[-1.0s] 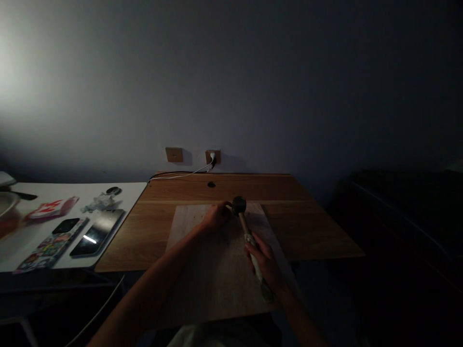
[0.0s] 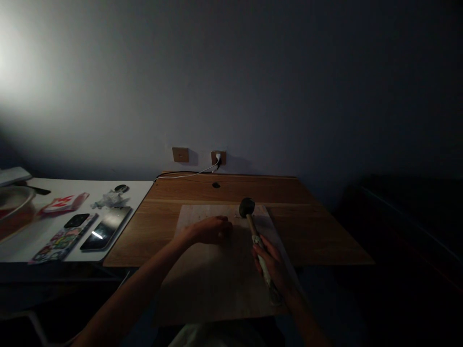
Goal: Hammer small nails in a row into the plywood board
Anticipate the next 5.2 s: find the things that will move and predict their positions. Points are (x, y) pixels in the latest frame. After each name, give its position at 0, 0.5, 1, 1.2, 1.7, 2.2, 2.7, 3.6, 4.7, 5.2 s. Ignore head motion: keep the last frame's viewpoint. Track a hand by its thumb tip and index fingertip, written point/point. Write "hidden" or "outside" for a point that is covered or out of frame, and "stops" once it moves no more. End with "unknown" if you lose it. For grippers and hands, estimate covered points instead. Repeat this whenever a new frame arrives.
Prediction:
rubber mallet with pale handle: (257, 240) (259, 241) (260, 241) (260, 242) (253, 242) (247, 241) (245, 240) (253, 243) (238, 238) (237, 240)
left hand: (223, 238)/(228, 237) (224, 241)/(229, 240) (220, 232)/(227, 233) (222, 219)/(228, 219) (224, 217)/(230, 216) (224, 217)/(231, 208) (223, 218)/(228, 208) (214, 223)/(221, 222) (216, 217)/(221, 207) (217, 218)/(220, 206)
right hand: (252, 243)/(252, 245) (254, 244)/(255, 247) (255, 244)/(256, 248) (255, 243)/(255, 246) (249, 245)/(248, 244) (241, 243)/(242, 244) (240, 244)/(239, 243) (247, 242)/(248, 245) (232, 239)/(232, 237) (231, 240)/(233, 232)

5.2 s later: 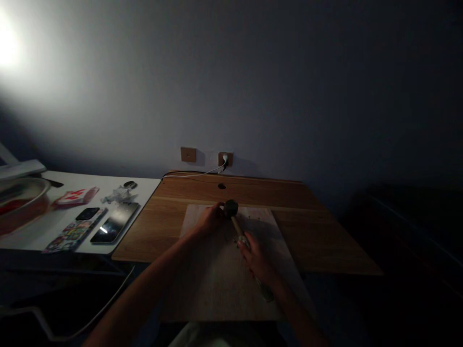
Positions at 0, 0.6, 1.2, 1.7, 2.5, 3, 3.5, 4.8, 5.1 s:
rubber mallet with pale handle: (242, 241) (253, 240) (251, 243) (243, 242) (238, 239) (240, 239) (262, 239) (230, 238) (229, 238)
left hand: (223, 218)/(226, 207) (225, 243)/(230, 242) (215, 217)/(221, 215) (214, 217)/(220, 217) (216, 218)/(220, 208) (215, 218)/(219, 207) (233, 242)/(237, 243) (209, 217)/(213, 207) (209, 217)/(212, 206)
right hand: (237, 240)/(239, 233) (247, 240)/(247, 238) (245, 242)/(244, 240) (236, 241)/(236, 245) (231, 240)/(232, 237) (235, 239)/(235, 235) (255, 238)/(256, 243) (224, 238)/(223, 235) (223, 239)/(223, 234)

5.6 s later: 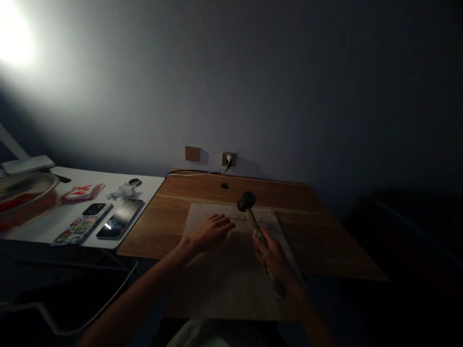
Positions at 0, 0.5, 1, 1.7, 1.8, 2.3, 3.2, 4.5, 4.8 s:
rubber mallet with pale handle: (258, 235) (261, 242) (238, 239) (232, 237) (232, 237) (233, 237) (234, 243) (344, 258) (344, 258)
plywood board: (231, 257) (231, 257) (231, 257) (231, 257) (231, 257) (231, 257) (231, 257) (259, 258) (306, 254)
left hand: (227, 233)/(234, 230) (223, 231)/(227, 233) (203, 216)/(208, 215) (204, 216)/(207, 214) (205, 215)/(207, 214) (203, 217)/(208, 216) (205, 216)/(208, 205) (217, 257)/(222, 251) (270, 264)/(276, 254)
right hand: (251, 235)/(251, 238) (252, 240)/(252, 244) (231, 239)/(232, 244) (227, 237)/(229, 243) (228, 237)/(229, 243) (227, 237)/(229, 243) (229, 242)/(228, 245) (306, 267)/(302, 256) (352, 264)/(348, 256)

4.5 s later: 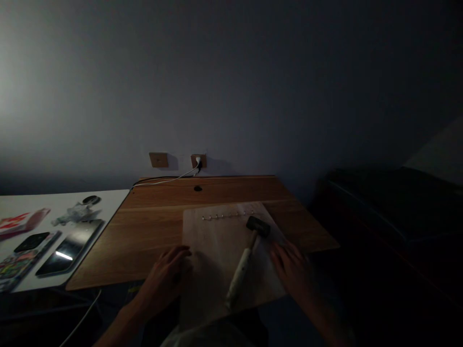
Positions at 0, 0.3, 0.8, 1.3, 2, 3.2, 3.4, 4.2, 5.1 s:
rubber mallet with pale handle: (247, 254) (247, 254) (247, 254) (247, 254) (218, 254) (249, 253) stops
plywood board: (230, 255) (274, 241) (282, 238) (214, 247) (196, 250) stops
left hand: (187, 265)/(193, 257) (241, 259)/(246, 248) (256, 253)/(258, 242) (176, 250)/(183, 244) (195, 229)/(198, 225) (216, 209)/(216, 208) (217, 210)/(217, 210) (209, 211)/(209, 211) (200, 211)/(202, 212)
right hand: (273, 254)/(271, 244) (311, 241)/(309, 234) (324, 234)/(332, 232) (271, 255)/(270, 243) (209, 250)/(211, 254) (240, 249)/(239, 246) stops

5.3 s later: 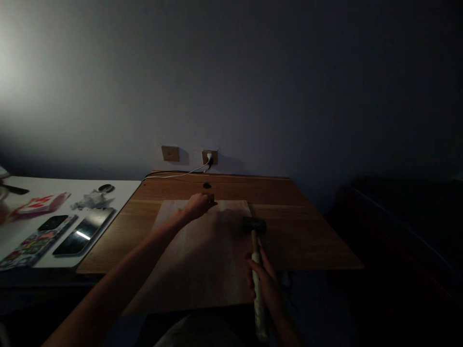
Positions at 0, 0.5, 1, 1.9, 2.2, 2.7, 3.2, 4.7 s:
left hand: (214, 202)/(211, 205) (202, 204)/(198, 206) (202, 210)/(200, 209) (193, 209)/(193, 210) (192, 210)/(194, 211) (193, 210)/(193, 212) (196, 210)/(194, 211) (191, 207)/(187, 210)

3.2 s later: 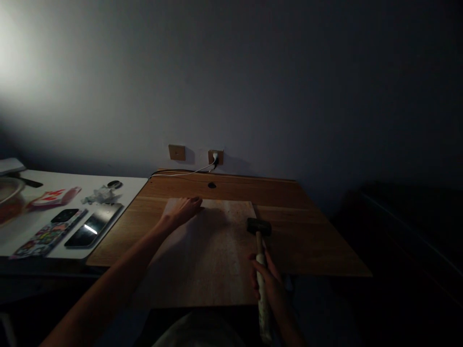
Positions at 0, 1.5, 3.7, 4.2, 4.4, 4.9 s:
rubber mallet with pale handle: (260, 262) (261, 262) hidden (225, 247) stops
plywood board: (206, 249) (206, 249) (206, 249) (204, 249) (198, 248) (160, 241)
left hand: (202, 208)/(199, 210) (197, 206)/(193, 208) (220, 241)/(222, 238) (170, 256)/(178, 247) (160, 257)/(167, 245) (118, 241)/(119, 241)

